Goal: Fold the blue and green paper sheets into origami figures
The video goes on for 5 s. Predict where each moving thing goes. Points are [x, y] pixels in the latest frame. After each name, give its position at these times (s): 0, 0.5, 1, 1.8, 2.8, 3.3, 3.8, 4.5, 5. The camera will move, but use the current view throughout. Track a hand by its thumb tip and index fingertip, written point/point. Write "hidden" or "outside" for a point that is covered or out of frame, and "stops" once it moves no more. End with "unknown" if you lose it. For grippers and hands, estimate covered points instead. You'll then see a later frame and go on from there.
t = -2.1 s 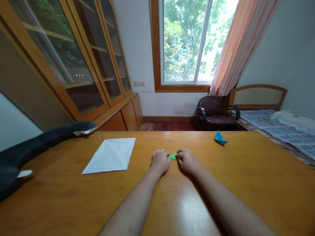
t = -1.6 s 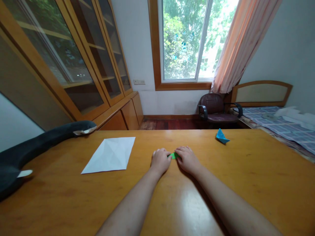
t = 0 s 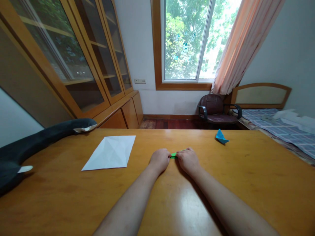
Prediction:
left hand: [169, 157]/[171, 159] [170, 158]/[170, 162] [170, 158]/[170, 161] [169, 158]/[170, 161] [172, 156]/[173, 156] [174, 156]/[174, 157] [174, 155]/[175, 154] [174, 154]/[175, 156] [171, 154]/[172, 154]

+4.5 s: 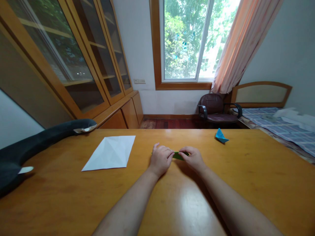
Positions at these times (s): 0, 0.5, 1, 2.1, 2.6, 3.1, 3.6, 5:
green origami paper: [178, 155] [177, 153] [174, 152] [174, 163] [176, 165] [176, 169] [179, 172] [179, 171]
left hand: [174, 154]/[175, 155] [171, 154]/[172, 154] [170, 152]/[172, 151] [172, 154]/[170, 152] [174, 158]/[168, 155] [173, 152]/[165, 151] [170, 149]/[164, 148] [169, 146]/[164, 142]
right hand: [179, 152]/[178, 154] [181, 152]/[180, 154] [176, 154]/[178, 158] [174, 155]/[176, 154] [172, 160]/[176, 154] [172, 164]/[175, 157] [172, 165]/[174, 159] [173, 166]/[174, 160]

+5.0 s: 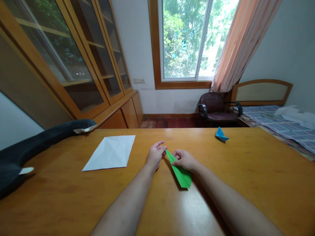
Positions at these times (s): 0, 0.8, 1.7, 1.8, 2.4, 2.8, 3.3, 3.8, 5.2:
green origami paper: [180, 170] [171, 158] [175, 151] [175, 151] [177, 153] [174, 157] stops
left hand: [169, 146]/[164, 142] [163, 144]/[157, 140] [167, 152]/[164, 145] [166, 153]/[166, 147] [165, 156]/[170, 156] [168, 157]/[171, 160] [170, 157]/[169, 159] [170, 155]/[168, 158] [169, 156]/[172, 157]
right hand: [173, 165]/[174, 159] [173, 165]/[174, 158] [185, 151]/[184, 152] [186, 151]/[184, 151] [187, 154]/[182, 154] [178, 159]/[177, 161] [180, 159]/[181, 161] [182, 155]/[183, 158] [181, 154]/[180, 157]

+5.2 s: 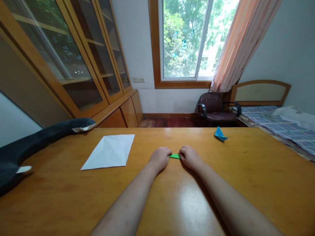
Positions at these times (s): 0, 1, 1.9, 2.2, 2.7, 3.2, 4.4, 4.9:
green origami paper: [175, 156] [174, 155] hidden hidden hidden hidden [172, 145] [175, 140]
left hand: [169, 155]/[172, 156] [171, 156]/[171, 158] [172, 156]/[171, 159] [173, 155]/[172, 158] [172, 155]/[171, 157] [173, 156]/[172, 157] [163, 148]/[164, 150] [172, 147]/[172, 149]
right hand: [180, 154]/[180, 157] [178, 155]/[177, 158] [176, 156]/[177, 160] [177, 157]/[177, 159] [176, 154]/[177, 158] [177, 155]/[178, 158] [187, 147]/[185, 149] [175, 149]/[175, 151]

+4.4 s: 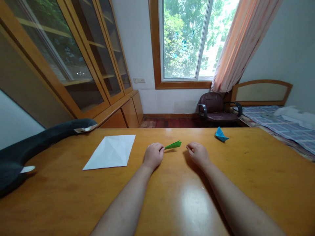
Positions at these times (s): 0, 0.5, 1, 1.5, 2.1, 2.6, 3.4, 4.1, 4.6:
green origami paper: [173, 146] [175, 141] [179, 144] [180, 143] [182, 142] [184, 141] [186, 140] [179, 143] [177, 144]
left hand: [164, 149]/[165, 151] [172, 148]/[173, 149] [177, 151]/[178, 152] [178, 153]/[178, 153] [181, 157]/[180, 157] [181, 160]/[178, 155] [178, 159]/[174, 157] [181, 156]/[173, 155] [179, 154]/[176, 154]
right hand: [187, 147]/[186, 150] [176, 149]/[176, 152] [177, 148]/[180, 153] [178, 147]/[181, 152] [179, 147]/[183, 152] [181, 146]/[184, 151] [183, 145]/[186, 150] [176, 149]/[180, 154] [175, 151]/[179, 155]

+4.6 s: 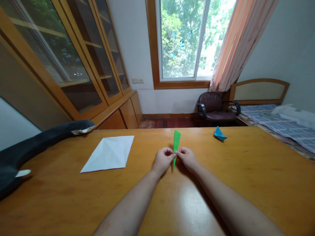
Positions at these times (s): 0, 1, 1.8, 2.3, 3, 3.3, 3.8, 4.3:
green origami paper: [176, 145] [169, 157] [172, 148] [172, 146] [172, 147] [171, 146] [168, 145] [166, 149]
left hand: [178, 155]/[175, 155] [165, 145]/[163, 140] [176, 157]/[174, 153] [176, 156]/[174, 150] [177, 156]/[174, 151] [176, 156]/[173, 150] [176, 153]/[172, 152] [162, 146]/[158, 142]
right hand: [174, 151]/[178, 156] [170, 164]/[176, 165] [172, 154]/[176, 157] [173, 154]/[175, 155] [172, 155]/[176, 156] [172, 155]/[174, 157] [172, 158]/[170, 155] [175, 159]/[173, 157]

